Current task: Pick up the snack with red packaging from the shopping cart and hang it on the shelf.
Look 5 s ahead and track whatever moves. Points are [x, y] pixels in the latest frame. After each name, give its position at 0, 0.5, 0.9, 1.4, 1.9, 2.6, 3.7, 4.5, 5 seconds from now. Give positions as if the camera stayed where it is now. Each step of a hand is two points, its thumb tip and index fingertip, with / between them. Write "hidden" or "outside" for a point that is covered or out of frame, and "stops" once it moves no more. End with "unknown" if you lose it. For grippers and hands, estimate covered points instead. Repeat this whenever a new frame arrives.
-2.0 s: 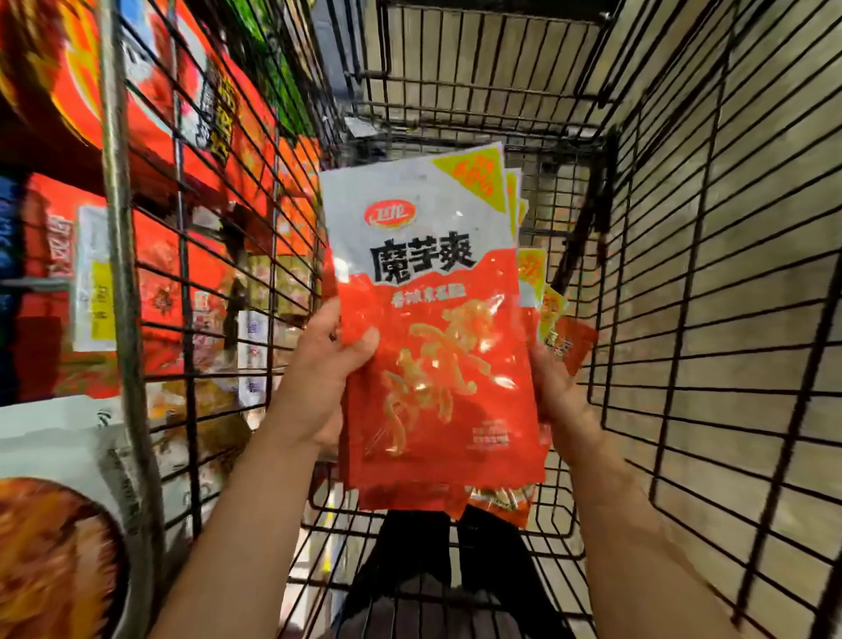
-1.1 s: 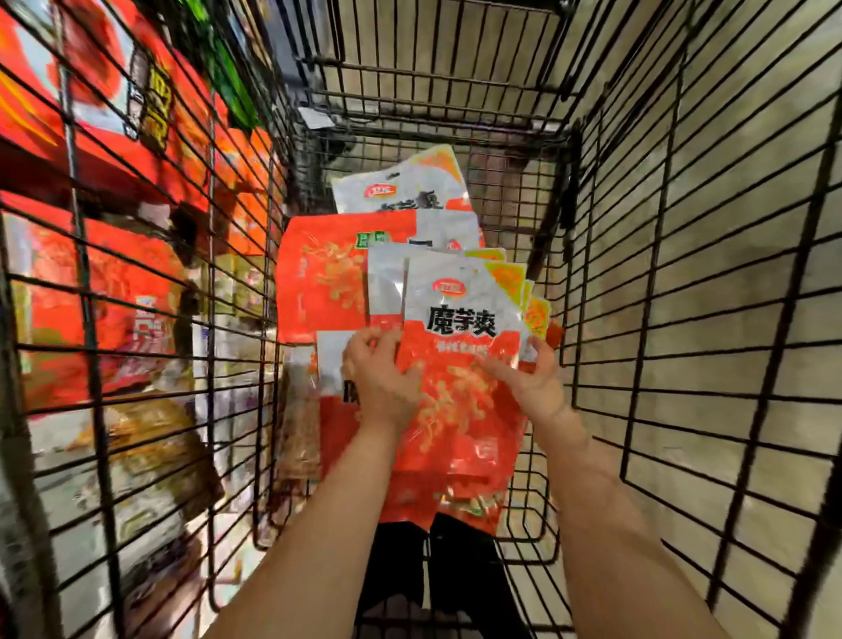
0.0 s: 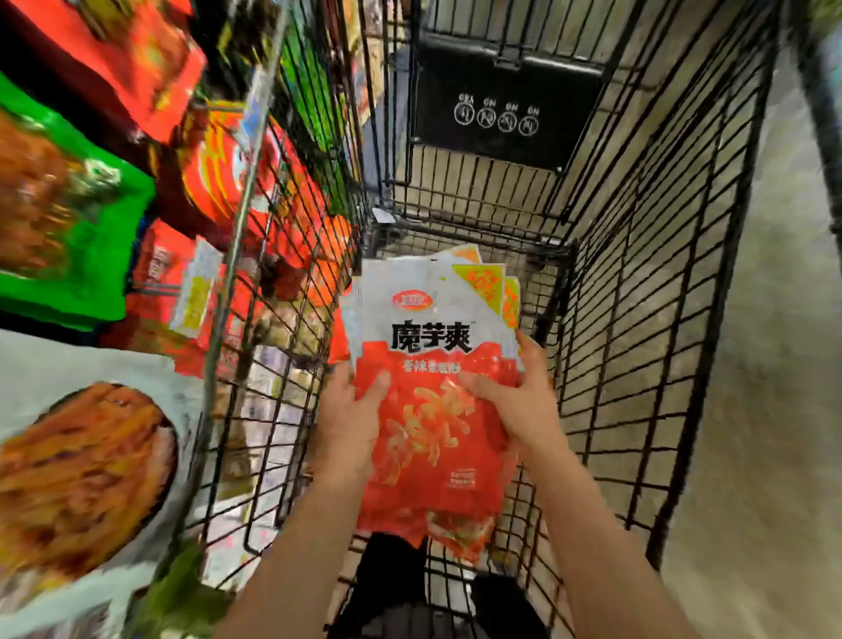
small red konjac snack packet: [429, 393] outside hidden hidden hidden hidden hidden hidden hidden
large red konjac snack pouch: [510, 356] [735, 627] hidden hidden hidden hidden hidden hidden hidden
left hand: [385, 375]/[381, 368] outside unknown
right hand: [448, 380]/[503, 330] outside/[577, 495] unknown

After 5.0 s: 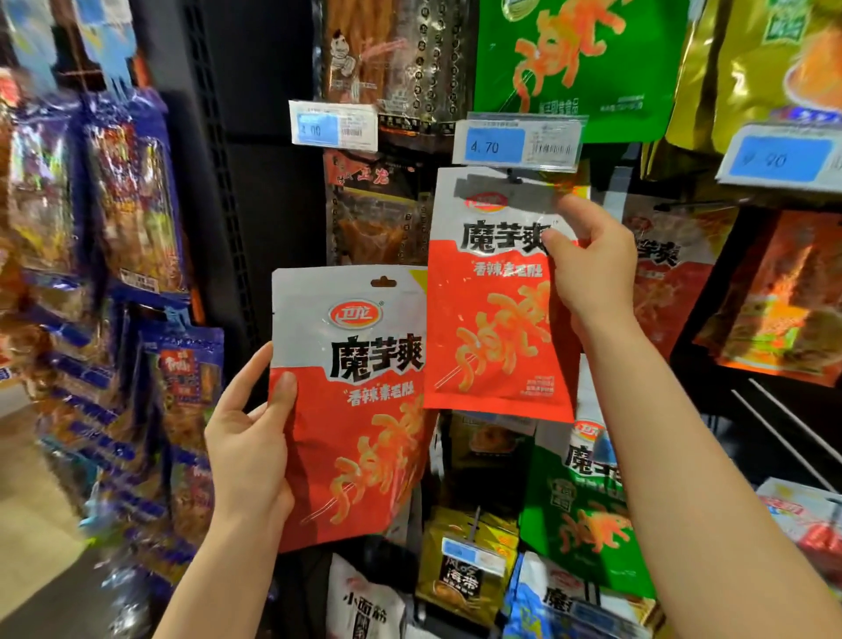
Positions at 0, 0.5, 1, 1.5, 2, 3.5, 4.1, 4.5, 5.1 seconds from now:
small red konjac snack packet: [503, 296] [502, 275] [517, 260] stops
large red konjac snack pouch: [353, 402] [325, 406] [484, 397] [722, 439] [725, 342] [695, 289] stops
left hand: [291, 372]/[273, 340] [247, 378]/[231, 343] [406, 365]/[402, 337] [615, 383]/[600, 336] [543, 428]/[520, 383] [538, 429]/[526, 386] [533, 429]/[520, 388] [538, 433]/[532, 386] outside
right hand: [545, 228]/[556, 196] [545, 242]/[552, 211] [565, 351]/[599, 281] [788, 412]/outside [805, 314]/outside [552, 296]/[586, 268] [518, 316]/[532, 261] [525, 310]/[556, 249] outside

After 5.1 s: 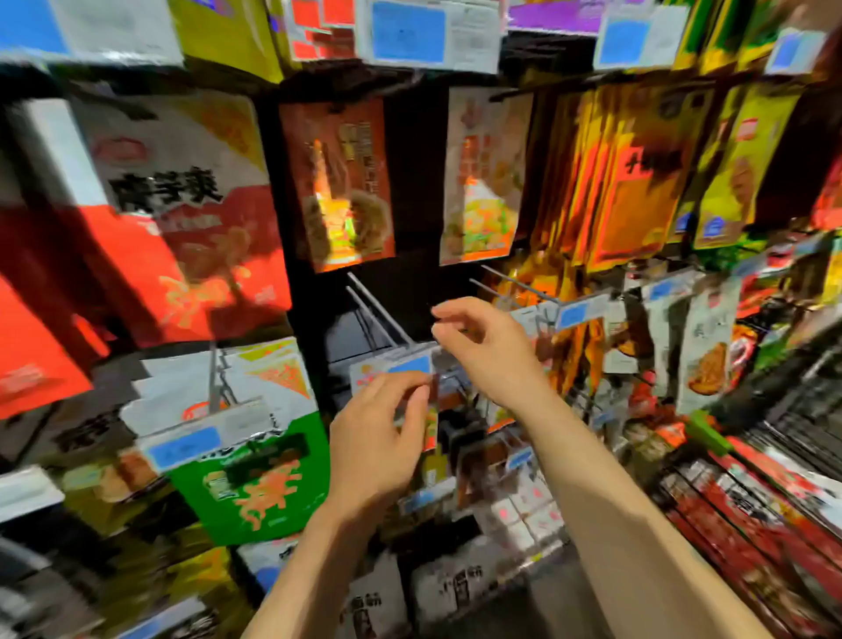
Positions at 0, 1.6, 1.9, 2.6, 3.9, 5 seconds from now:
small red konjac snack packet: hidden outside outside outside [740, 492] [803, 436]
large red konjac snack pouch: hidden [739, 512] [742, 514] [801, 477] [784, 501] hidden
red konjac pouch with green badge: hidden [780, 474] [780, 474] [780, 474] [780, 474] outside
left hand: [422, 387]/[431, 380] [740, 490]/[716, 478] [728, 501]/[712, 495] [770, 460]/[776, 457] [710, 476]/[712, 472] [774, 419]/[775, 421]
right hand: [434, 331]/[426, 319] [832, 535]/outside [805, 537]/outside [810, 558]/[834, 559] [827, 534]/[826, 538] outside

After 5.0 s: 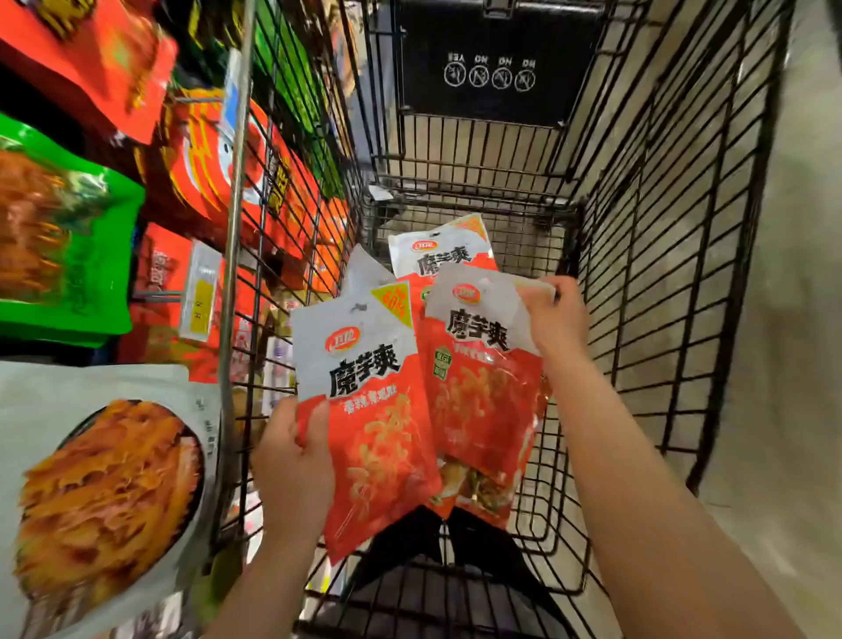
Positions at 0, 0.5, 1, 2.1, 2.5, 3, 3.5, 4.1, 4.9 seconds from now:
small red konjac snack packet: [368, 415] [479, 371] [489, 364] [504, 590] hidden hidden hidden hidden hidden
large red konjac snack pouch: hidden [386, 321] hidden [329, 487] hidden hidden hidden hidden hidden
red konjac pouch with green badge: [480, 369] [540, 313] [536, 356] hidden hidden hidden hidden hidden hidden
left hand: [324, 397]/[326, 406] [420, 351]/[422, 343] [458, 348]/[448, 360] [372, 479]/[382, 504] unknown

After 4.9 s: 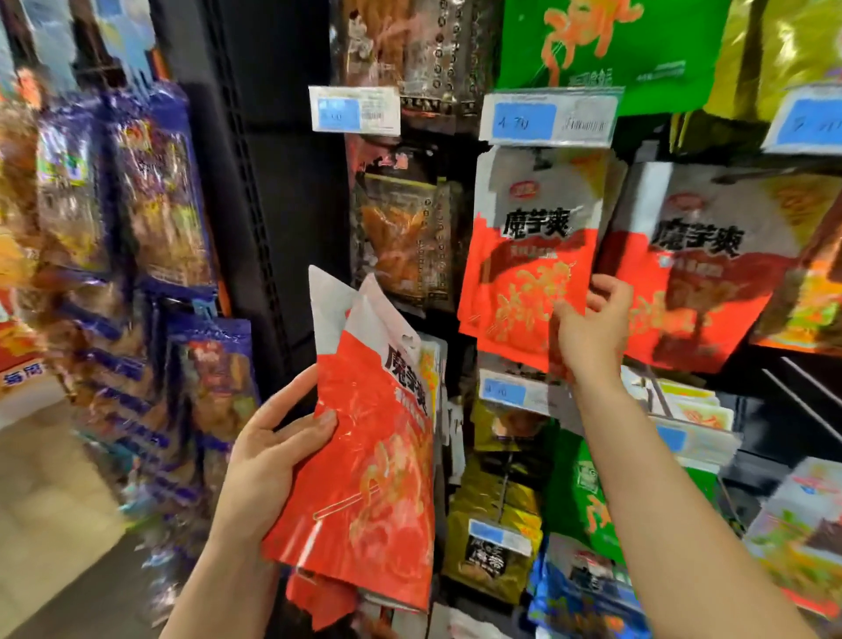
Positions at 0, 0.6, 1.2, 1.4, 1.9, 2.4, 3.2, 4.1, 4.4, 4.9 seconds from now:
small red konjac snack packet: [537, 261] [588, 203] stops
large red konjac snack pouch: [368, 455] [411, 426] [703, 358] [773, 345] [818, 333] [751, 295] [829, 194] [829, 194] [829, 194] hidden
red konjac pouch with green badge: [329, 323] [345, 298] [490, 399] [534, 399] [556, 410] [548, 405] [635, 382] [718, 407] [725, 388] [757, 357]
left hand: [337, 420]/[336, 371] [351, 391]/[341, 333] [479, 362]/[471, 317] [527, 365]/[511, 322] [553, 376]/[523, 326] [536, 370]/[527, 329] [644, 326]/[592, 287] [579, 366]/[571, 345] [573, 396]/[567, 372] [570, 388]/[573, 376]
right hand: [556, 301]/[586, 280] [456, 430]/[508, 364] [730, 378]/[807, 311] [798, 363]/outside outside [757, 297]/[838, 229] [670, 410]/[694, 350] [778, 438]/outside [807, 424]/outside [838, 397]/outside

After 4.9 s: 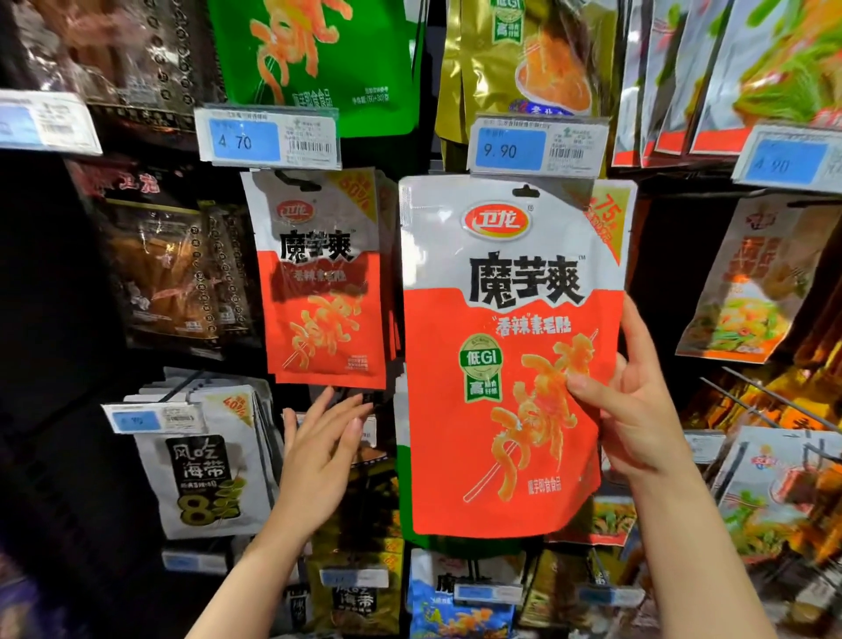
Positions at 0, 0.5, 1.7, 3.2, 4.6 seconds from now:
red konjac pouch with green badge: [510, 356] [506, 342] [489, 292] hidden hidden
left hand: [361, 418]/[376, 400] [358, 420]/[377, 402] [379, 452]/[374, 402] outside outside
right hand: [563, 382]/[596, 295] [557, 355]/[586, 279] [504, 334]/[543, 307] outside outside

